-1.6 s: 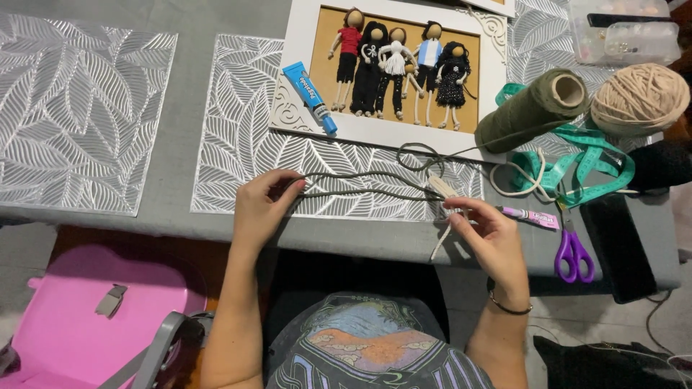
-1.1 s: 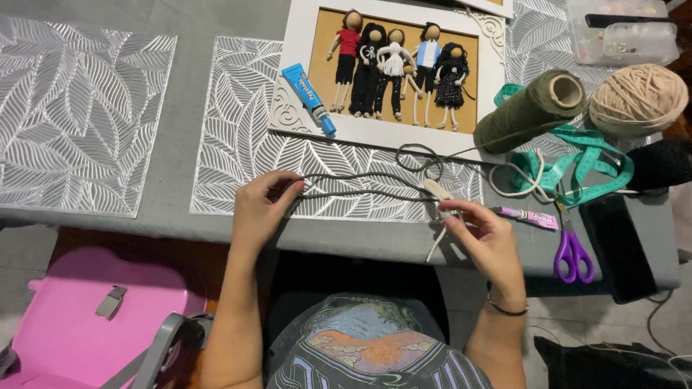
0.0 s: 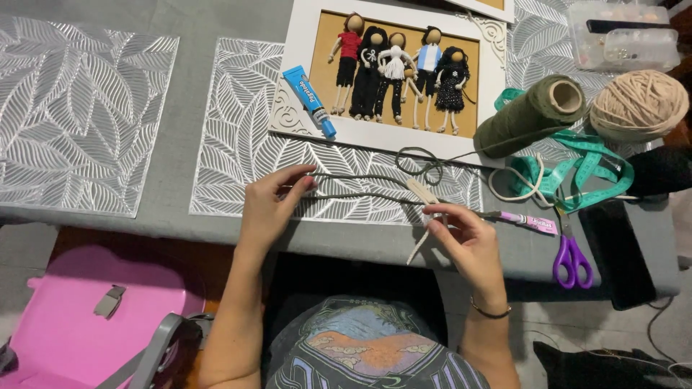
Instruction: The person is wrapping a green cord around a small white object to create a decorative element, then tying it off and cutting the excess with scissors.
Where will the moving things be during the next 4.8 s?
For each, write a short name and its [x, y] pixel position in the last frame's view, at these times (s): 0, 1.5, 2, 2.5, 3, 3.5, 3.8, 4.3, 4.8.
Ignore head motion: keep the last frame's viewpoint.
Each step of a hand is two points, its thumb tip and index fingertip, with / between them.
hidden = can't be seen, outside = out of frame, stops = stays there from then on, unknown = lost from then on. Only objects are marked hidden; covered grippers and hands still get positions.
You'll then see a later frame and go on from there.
cut length of dark green cord: [373, 194] [401, 189] [397, 185] [395, 179] [391, 175] [394, 189] [385, 185] [379, 193] [390, 186]
small off-white knotted cord figure: [428, 201] [392, 203] [393, 204] [396, 198] [390, 195] [339, 190] [321, 183] [298, 188] [310, 188]
left hand: [313, 178]/[315, 169] [391, 196]/[396, 178] [392, 197]/[381, 161] [375, 179]/[373, 173] [387, 177]/[386, 165] [338, 162]/[336, 155] [314, 159]/[310, 156] [291, 168]/[295, 152] [306, 166]/[309, 158]
right hand: [429, 223]/[429, 207] [402, 178]/[400, 162] [396, 187]/[406, 178] [403, 185]/[414, 174] [394, 181]/[404, 169] [462, 191]/[465, 168] [472, 226]/[473, 206] [485, 211]/[482, 199] [488, 199]/[485, 190]

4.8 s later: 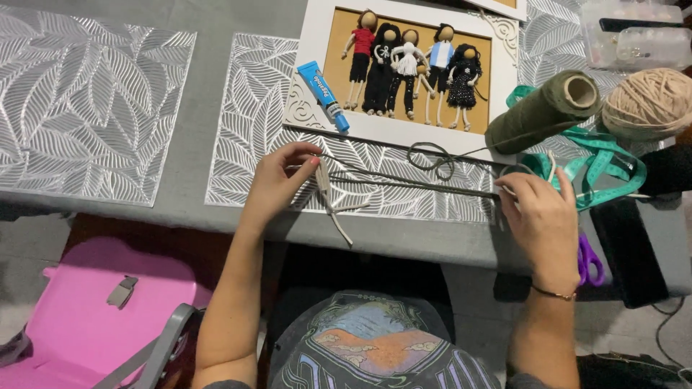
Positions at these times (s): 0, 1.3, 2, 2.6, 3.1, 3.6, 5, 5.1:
cut length of dark green cord: [402, 182] [413, 183] [367, 180] [372, 176] stops
small off-white knotted cord figure: [323, 182] [340, 182] [355, 191] [360, 185] [365, 184] [370, 183] [375, 184] [376, 185]
left hand: [320, 160]/[322, 152] [321, 157]/[325, 149] [362, 190]/[356, 168] [365, 180]/[358, 171] [367, 181]/[364, 170] [372, 177]/[371, 166] [377, 183]/[369, 167] [377, 184]/[369, 167]
right hand: [499, 196]/[497, 186] [343, 185]/[347, 165] [358, 190]/[355, 177] [363, 186]/[361, 169] [376, 176]/[368, 175] [385, 172]/[375, 157] [374, 186]/[372, 163] [376, 186]/[376, 162]

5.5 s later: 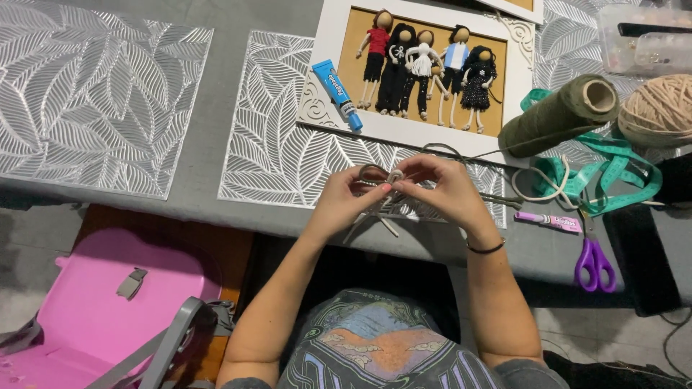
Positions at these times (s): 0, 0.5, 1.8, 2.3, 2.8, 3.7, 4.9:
cut length of dark green cord: [391, 182] [396, 181] [397, 183] [407, 178] [439, 180] [413, 181] [413, 179]
small off-white knotted cord figure: [391, 188] [395, 188] [393, 195] [383, 203] [377, 197] [390, 201] [404, 205]
left hand: [396, 188]/[390, 175] [396, 183]/[394, 174] [404, 198]/[398, 175] [399, 187]/[393, 173] [389, 173]/[389, 170] [403, 180]/[398, 167] [423, 198]/[415, 169]
right hand: [394, 189]/[396, 169] [397, 195]/[400, 167] [403, 194]/[398, 177] [422, 171]/[413, 158] [517, 189]/[507, 185] [420, 184]/[412, 195] [415, 183]/[423, 172]

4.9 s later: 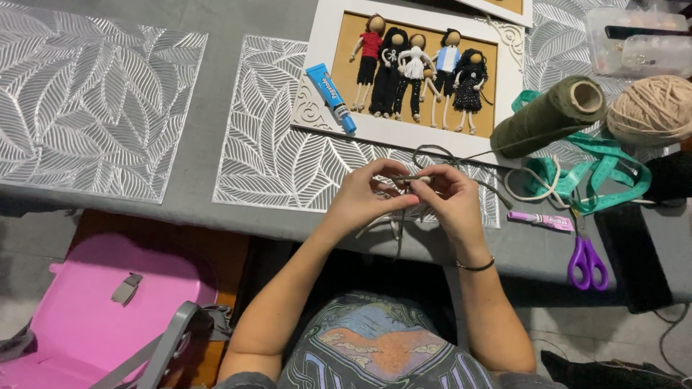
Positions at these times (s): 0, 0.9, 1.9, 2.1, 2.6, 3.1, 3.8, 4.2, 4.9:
cut length of dark green cord: [407, 179] [416, 179] [388, 180] [388, 181] [398, 183] [404, 184] [388, 184] [384, 184] [396, 180]
left hand: [417, 198]/[409, 170] [412, 186]/[401, 187] [379, 188]/[380, 169] [376, 187]/[381, 173] [403, 197]/[400, 177] [404, 198]/[403, 183] [367, 180]/[362, 174] [361, 178]/[354, 173] [380, 184]/[394, 177]
right hand: [409, 184]/[417, 173] [413, 186]/[420, 169] [398, 194]/[408, 163] [417, 193]/[419, 171] [405, 197]/[407, 179] [414, 192]/[412, 182] [426, 186]/[415, 173] [431, 185]/[405, 179] [431, 187]/[407, 178]

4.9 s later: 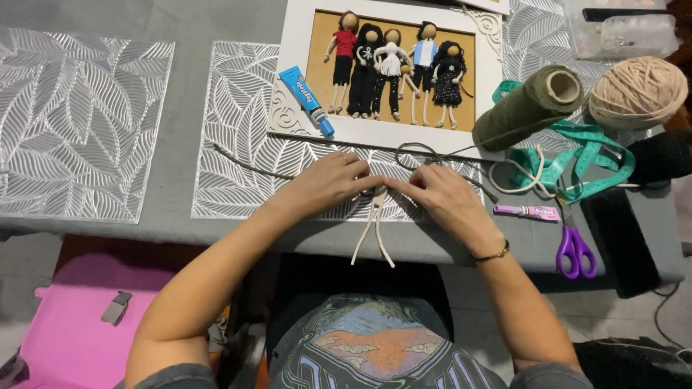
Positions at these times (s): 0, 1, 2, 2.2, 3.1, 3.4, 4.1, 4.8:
cut length of dark green cord: [378, 183] [390, 191] [382, 185] [382, 184] [373, 184] [373, 184] [388, 189] [384, 186]
left hand: [363, 187]/[377, 179] [371, 189]/[379, 184] [373, 187]/[375, 182] [374, 187]/[375, 181] [367, 183]/[366, 177] [370, 186]/[367, 177] [385, 193]/[383, 187] [385, 203]/[379, 182]
right hand: [415, 187]/[390, 180] [453, 206]/[446, 201] [386, 193]/[386, 179] [388, 191]/[386, 179] [380, 197]/[376, 190] [382, 198]/[381, 186] [404, 191]/[411, 191] [387, 198]/[388, 181]

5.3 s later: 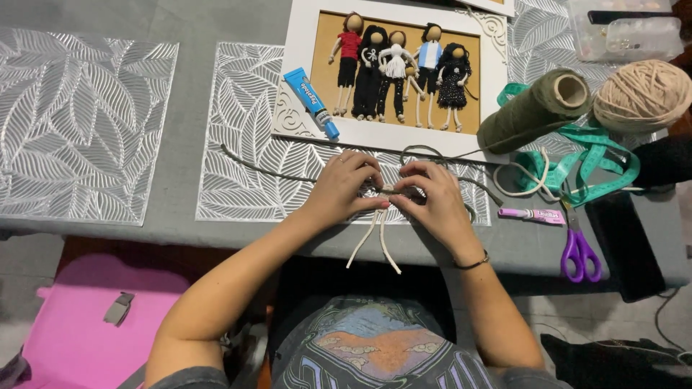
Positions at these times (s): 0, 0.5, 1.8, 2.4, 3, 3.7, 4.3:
left hand: [389, 205]/[379, 186] [382, 194]/[374, 186] [378, 185]/[377, 178] [374, 180]/[370, 177] [383, 184]/[379, 181] [384, 186]/[377, 177] [395, 189]/[392, 184]
right hand: [392, 201]/[395, 188] [390, 199]/[395, 183] [404, 196]/[407, 184] [409, 192]/[415, 190] [404, 190]/[410, 189] stops

